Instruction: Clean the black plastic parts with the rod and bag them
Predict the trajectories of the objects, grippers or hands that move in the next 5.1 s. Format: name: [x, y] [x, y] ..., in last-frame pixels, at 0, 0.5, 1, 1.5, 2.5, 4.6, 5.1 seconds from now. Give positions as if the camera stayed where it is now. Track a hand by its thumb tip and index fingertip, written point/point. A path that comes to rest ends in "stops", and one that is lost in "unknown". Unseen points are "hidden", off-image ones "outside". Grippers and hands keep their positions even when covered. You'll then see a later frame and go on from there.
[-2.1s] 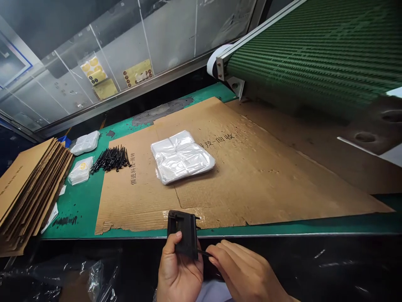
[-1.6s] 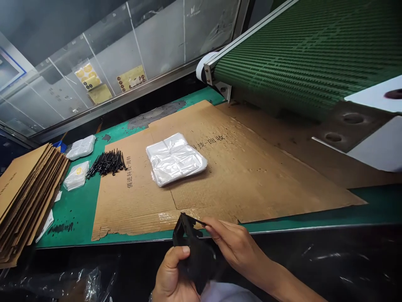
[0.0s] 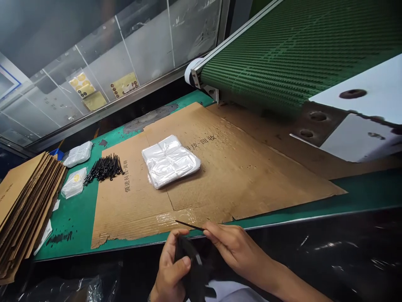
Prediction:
black plastic part: [192, 268] [201, 279] [188, 269] [189, 232] [186, 254] [178, 206] [182, 202]
thin black rod: [206, 231] [205, 251] [220, 270] [217, 270] [211, 271] [201, 196] [201, 196]
left hand: [188, 253]/[185, 232] [195, 274]/[199, 251] [183, 251]/[186, 237] [167, 222]/[171, 211] [178, 233]/[176, 225] unknown
right hand: [207, 229]/[212, 247] [208, 252]/[220, 276] [228, 272]/[220, 277] [205, 253]/[197, 239] [220, 259]/[217, 277] [174, 184]/[173, 187] [160, 165]/[163, 166]

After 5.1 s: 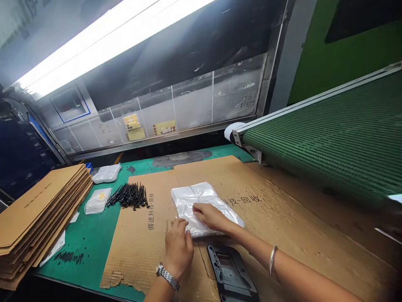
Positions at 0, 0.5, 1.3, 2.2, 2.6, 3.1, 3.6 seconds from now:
clear plastic bag: [204, 210] [204, 210] [206, 207] [230, 278] outside [260, 296] [215, 294]
left hand: [187, 231]/[192, 223] [195, 226]/[195, 218] [197, 217]/[196, 210] [208, 256]/[208, 262] [209, 270]/[213, 274] outside [193, 268]/[186, 273]
right hand: [190, 213]/[193, 215] [187, 206]/[190, 208] [188, 192]/[190, 197] [237, 258]/[220, 263] [257, 293]/outside outside [235, 292]/[231, 295]

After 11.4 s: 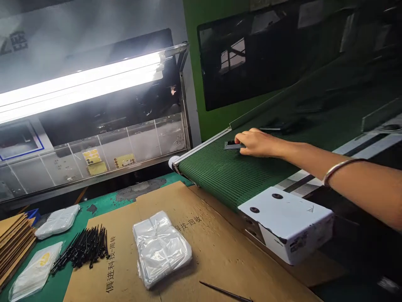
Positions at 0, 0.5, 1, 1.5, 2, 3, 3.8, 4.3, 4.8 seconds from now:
thin black rod: [227, 293] [227, 293] [220, 292] outside outside outside outside outside outside
black plastic part: [235, 145] [217, 181] [192, 271] outside outside outside outside outside outside
right hand: [234, 147]/[238, 149] [239, 207]/[226, 203] [219, 288]/[214, 287] outside outside outside outside outside unknown

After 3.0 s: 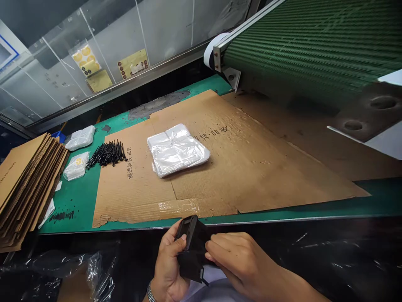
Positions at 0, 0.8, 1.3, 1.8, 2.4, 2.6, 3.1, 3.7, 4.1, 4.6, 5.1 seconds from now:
thin black rod: [210, 256] [211, 229] [213, 258] [214, 254] [215, 250] [215, 248] [206, 281] [211, 223] [248, 182] [279, 189] [279, 189]
black plastic part: [192, 248] [201, 258] [206, 282] [192, 271] [185, 232] [183, 240] [183, 245] [189, 256] [177, 251] [185, 238] [196, 187]
left hand: [191, 235]/[188, 220] [191, 247]/[182, 219] [194, 276]/[200, 257] [181, 255]/[186, 239] [171, 219]/[182, 216] [177, 222]/[174, 209] [182, 226]/[176, 212] [183, 238]/[182, 218] [183, 239]/[195, 251] [188, 231]/[205, 236] [174, 219]/[184, 219]
right hand: [209, 249]/[220, 269] [212, 230]/[221, 251] [215, 256]/[231, 278] unknown

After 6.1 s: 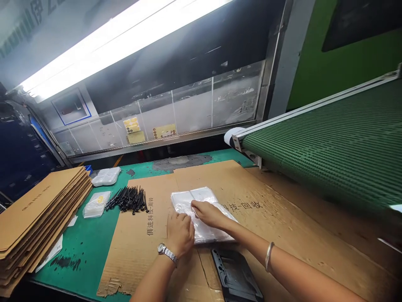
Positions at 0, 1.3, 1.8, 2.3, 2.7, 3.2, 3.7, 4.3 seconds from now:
black plastic part: [236, 275] [236, 275] [236, 275] [236, 275] [236, 275] [236, 275] [236, 275] [236, 284]
clear plastic bag: [202, 215] [203, 213] [254, 292] outside outside outside outside [201, 292]
left hand: [190, 222]/[193, 222] [199, 220]/[192, 207] [243, 284]/[231, 249] [221, 290]/[220, 299] [215, 285]/[213, 276] outside [193, 285]/[181, 274] [173, 275]/[176, 263]
right hand: [186, 208]/[190, 211] [207, 192]/[211, 198] [235, 253]/[237, 268] outside outside outside outside [251, 290]/outside

